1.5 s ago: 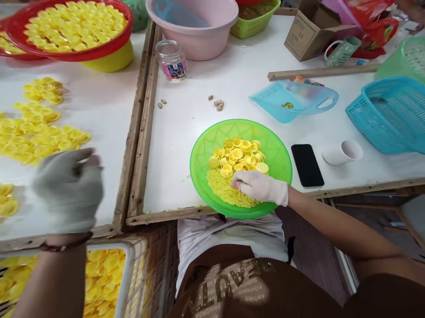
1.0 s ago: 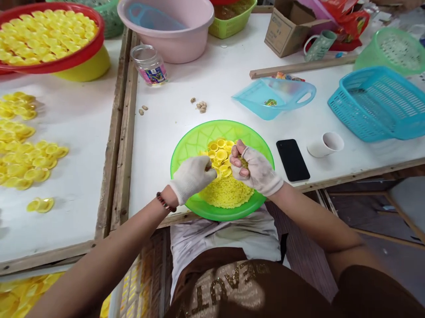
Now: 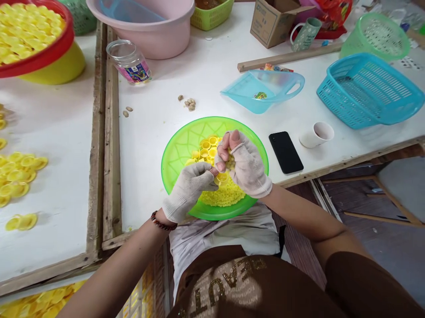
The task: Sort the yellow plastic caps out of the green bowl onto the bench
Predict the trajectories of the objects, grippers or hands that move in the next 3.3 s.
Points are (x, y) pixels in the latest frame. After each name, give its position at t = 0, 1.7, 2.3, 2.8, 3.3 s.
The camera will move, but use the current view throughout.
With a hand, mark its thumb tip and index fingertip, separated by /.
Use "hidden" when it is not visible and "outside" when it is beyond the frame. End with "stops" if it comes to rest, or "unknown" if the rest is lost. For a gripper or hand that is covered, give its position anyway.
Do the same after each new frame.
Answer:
yellow plastic cap: (218, 178) hidden (4, 253) stops
yellow plastic cap: hidden hidden hidden (207, 171) (217, 174)
left hand: (220, 172)/(216, 176) (38, 202)/(58, 215) (191, 164)/(195, 165) (207, 168)/(207, 166) (216, 173)/(214, 168)
right hand: (236, 129)/(229, 149) (206, 199)/(215, 199) (221, 149)/(222, 158) (214, 174)/(213, 176) (218, 127)/(215, 139)

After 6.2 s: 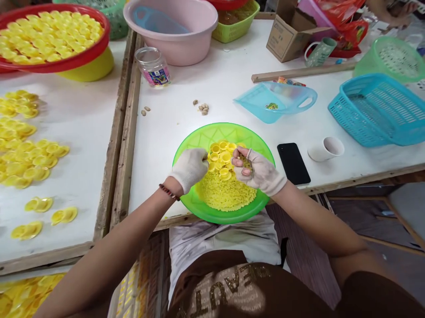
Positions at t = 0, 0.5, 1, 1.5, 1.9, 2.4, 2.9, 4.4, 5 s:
yellow plastic cap: hidden (223, 178) (222, 174) (217, 168) (219, 172) (135, 180) (81, 224) stops
left hand: (205, 164)/(209, 166) (221, 179)/(221, 177) (216, 175)/(218, 170) (210, 171)/(214, 166) (212, 177)/(218, 175) (125, 185)/(129, 178) (62, 231)/(60, 233) (228, 173)/(223, 173) (220, 169)/(215, 170)
right hand: (236, 144)/(239, 156) (236, 134)/(229, 155) (243, 150)/(245, 168) (230, 180)/(237, 187) (223, 176)/(225, 175) (235, 186)/(230, 183) (226, 189)/(225, 191) (247, 129)/(241, 150) (234, 170)/(238, 178)

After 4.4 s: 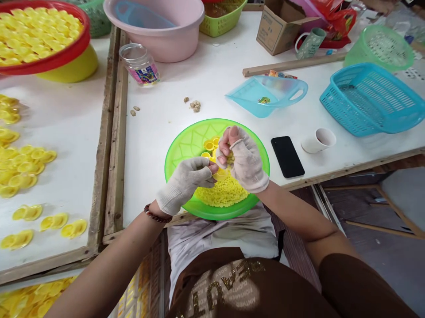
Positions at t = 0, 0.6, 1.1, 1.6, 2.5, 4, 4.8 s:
yellow plastic cap: (218, 173) (214, 167) hidden hidden (67, 198) stops
yellow plastic cap: hidden hidden hidden hidden (216, 173) (81, 186) (73, 214)
left hand: (221, 169)/(216, 170) (211, 166)/(208, 167) unknown
right hand: (235, 124)/(231, 146) (226, 166)/(231, 174) (223, 189)/(224, 193) (212, 200)/(217, 198) (232, 123)/(229, 146) (222, 168)/(230, 179) (210, 185)/(217, 187)

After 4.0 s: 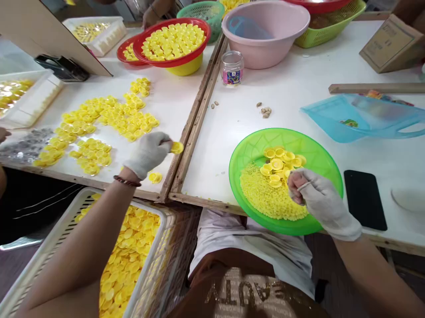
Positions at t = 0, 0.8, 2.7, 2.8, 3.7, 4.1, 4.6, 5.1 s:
yellow plastic cap: (177, 148) (162, 165) stops
yellow plastic cap: hidden hidden hidden hidden hidden (304, 180) (305, 181) (253, 158)
left hand: (176, 145)/(176, 147) (266, 160)/(263, 166) (165, 133)/(165, 136) (165, 135)/(163, 139) (275, 162)/(269, 160) (294, 180)/(282, 179) (294, 180)/(283, 179) (246, 154)/(243, 154)
right hand: (294, 176)/(295, 190) (268, 187)/(274, 192) (276, 192)/(273, 197) (269, 196)/(269, 199) (321, 145)/(311, 164) (343, 138)/(319, 158) (349, 138)/(321, 160) (284, 181)/(289, 193)

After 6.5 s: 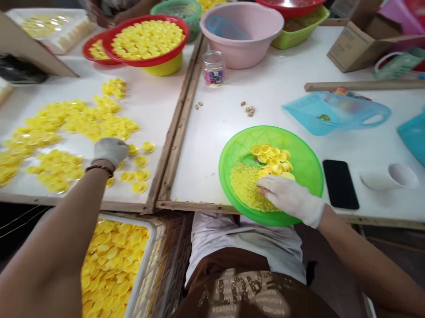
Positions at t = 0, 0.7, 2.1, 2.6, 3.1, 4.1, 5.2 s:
yellow plastic cap: hidden hidden (265, 170) (147, 126) (149, 129) (154, 134) (154, 134)
right hand: (260, 190)/(258, 193) (294, 150)/(288, 162) (284, 167)/(285, 177) (264, 187)/(264, 193) (251, 194)/(251, 188) (310, 134)/(295, 150) (297, 147)/(292, 159)

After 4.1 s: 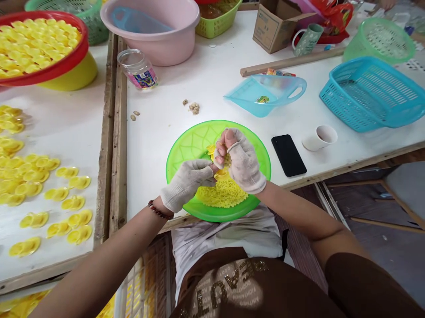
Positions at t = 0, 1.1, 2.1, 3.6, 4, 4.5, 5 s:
yellow plastic cap: (218, 175) (216, 169) (209, 168) (4, 236) stops
left hand: (222, 169)/(216, 174) (217, 164)/(210, 169) (209, 163)/(209, 167) unknown
right hand: (227, 129)/(226, 146) (227, 142)/(229, 154) (220, 174)/(222, 179) (207, 199)/(213, 199) (224, 144)/(228, 157) (231, 127)/(229, 143) (235, 124)/(233, 142)

